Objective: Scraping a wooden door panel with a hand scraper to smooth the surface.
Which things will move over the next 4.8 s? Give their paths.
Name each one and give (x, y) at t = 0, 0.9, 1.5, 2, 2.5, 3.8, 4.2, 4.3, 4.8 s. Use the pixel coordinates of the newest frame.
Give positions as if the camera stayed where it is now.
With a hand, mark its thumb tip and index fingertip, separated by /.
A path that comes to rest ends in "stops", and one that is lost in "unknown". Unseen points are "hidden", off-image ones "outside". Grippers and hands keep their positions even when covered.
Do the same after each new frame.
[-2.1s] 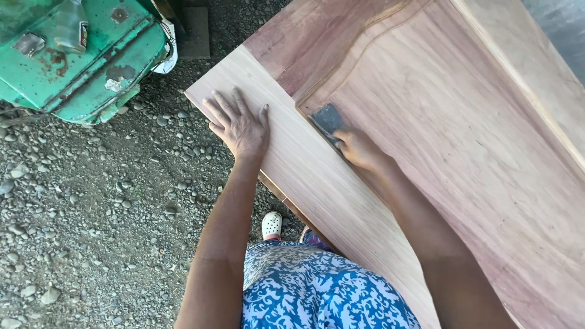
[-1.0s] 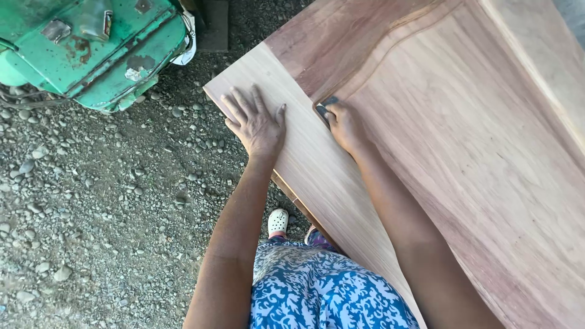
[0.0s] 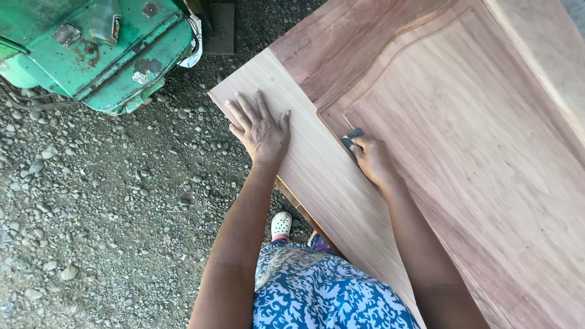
gray hand scraper / sanding pad: (352, 141) (427, 243) (377, 174) (330, 118) (337, 127) (325, 116) (329, 121) (338, 132) (441, 251)
right hand: (353, 146)/(352, 140) (429, 253)/(429, 244) (378, 184)/(377, 177) (334, 128)/(332, 122) (339, 135)/(338, 130) (331, 122)/(329, 119) (333, 127)/(330, 122) (342, 139)/(339, 133) (438, 259)/(438, 249)

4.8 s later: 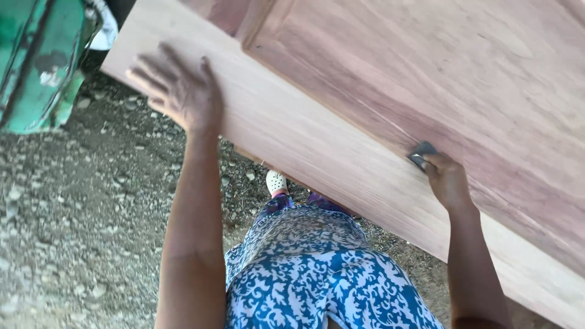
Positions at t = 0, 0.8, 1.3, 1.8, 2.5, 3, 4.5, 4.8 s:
gray hand scraper / sanding pad: (422, 155) (440, 172) (438, 171) (511, 224) (488, 210) (395, 126) (410, 131) (382, 116)
left hand: (203, 56)/(157, 44) (203, 59)/(155, 47) (206, 57)/(158, 49) (185, 63)/(181, 74) (201, 53)/(154, 50) (210, 60)/(163, 46) (167, 45)/(130, 23) (161, 42)/(130, 23)
right hand: (421, 164)/(419, 154) (429, 176)/(423, 173) (423, 177)/(417, 169) (491, 221)/(488, 216) (470, 215)/(471, 207) (377, 140)/(372, 122) (386, 130)/(387, 123) (362, 117)/(363, 112)

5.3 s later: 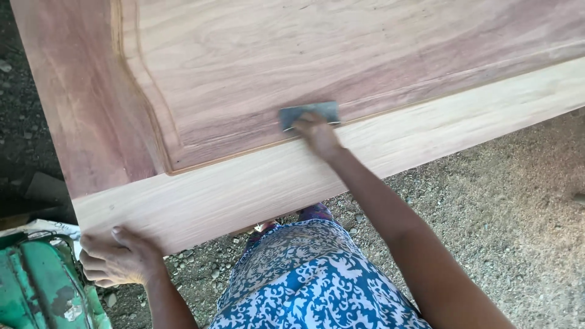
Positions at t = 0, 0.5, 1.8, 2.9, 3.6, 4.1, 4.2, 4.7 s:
gray hand scraper / sanding pad: (309, 116) (299, 122) (371, 101) (450, 79) (386, 104) (401, 98) (364, 107) (349, 115)
left hand: (115, 226)/(80, 239) (272, 151)/(269, 133) (379, 112)/(381, 105) (450, 90)/(454, 86) (389, 111)/(393, 109) (405, 109)/(408, 101) (365, 118)/(370, 111) (351, 120)/(358, 121)
right hand: (301, 130)/(293, 125) (308, 138)/(299, 124) (503, 130)/(512, 139) (519, 125)/(525, 138) (517, 127)/(523, 139) (517, 125)/(523, 139) (517, 125)/(523, 139) (499, 133)/(516, 134)

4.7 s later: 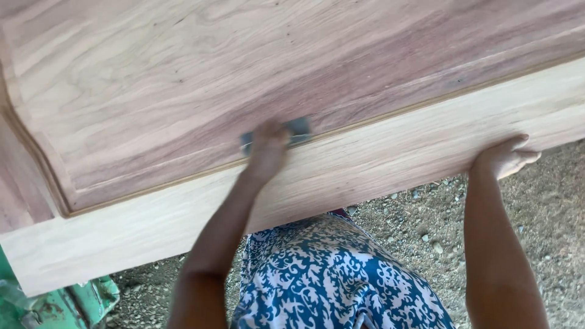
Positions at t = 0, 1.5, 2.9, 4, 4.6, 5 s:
gray hand scraper / sanding pad: (275, 135) (160, 188) (94, 216) (177, 215) (109, 229) (122, 217)
left hand: (278, 141)/(286, 142) (165, 199)/(165, 188) (90, 207)/(81, 206) (182, 222)/(180, 209) (122, 228)/(107, 219) (132, 221)/(119, 212)
right hand: (515, 140)/(542, 142) (413, 176)/(443, 162) (450, 155)/(463, 164) (431, 147)/(441, 152) (442, 140)/(448, 147) (453, 147)/(463, 154)

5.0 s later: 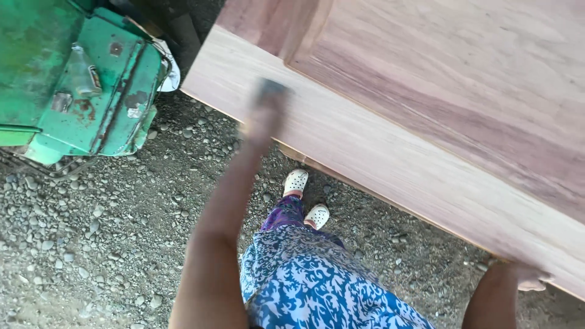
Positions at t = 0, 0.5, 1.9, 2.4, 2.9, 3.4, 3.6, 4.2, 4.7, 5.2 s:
gray hand scraper / sanding pad: (267, 104) (431, 149) (285, 82) (341, 135) (379, 151) (247, 66) (238, 59) outside (232, 51) outside
left hand: (269, 114)/(269, 98) (405, 160)/(442, 133) (299, 99)/(302, 81) (344, 141)/(352, 130) (381, 159)/(387, 145) (261, 69)/(259, 56) (250, 65)/(249, 57) (282, 19)/(286, 10) (236, 62)/(240, 57) outside
right hand: (558, 276)/(551, 287) (539, 255)/(560, 275) (502, 247)/(530, 253) (509, 227)/(534, 223) (519, 222)/(546, 217) (508, 199)/(533, 198) (485, 195)/(509, 198) (414, 154)/(435, 165) (421, 149)/(438, 162) (418, 179)/(426, 187)

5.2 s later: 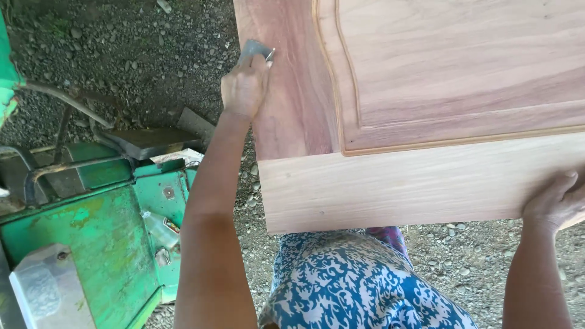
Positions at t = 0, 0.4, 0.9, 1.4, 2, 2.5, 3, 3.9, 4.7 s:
gray hand scraper / sanding pad: (253, 59) (271, 170) (243, 39) (262, 79) (326, 168) (302, 16) (291, 58) (334, 142) (395, 167)
left hand: (271, 69)/(262, 74) (281, 170)/(278, 174) (256, 42)/(249, 38) (275, 86)/(271, 92) (337, 164)/(337, 155) (314, 29)/(317, 23) (308, 66)/(305, 61) (350, 148)/(347, 136) (400, 165)/(397, 153)
right hand: (577, 179)/(584, 175) (575, 179)/(561, 174) (576, 169)/outside (579, 173)/outside (578, 169)/outside (580, 166)/outside (577, 168)/outside (554, 214)/(573, 205) (480, 320)/(491, 311)

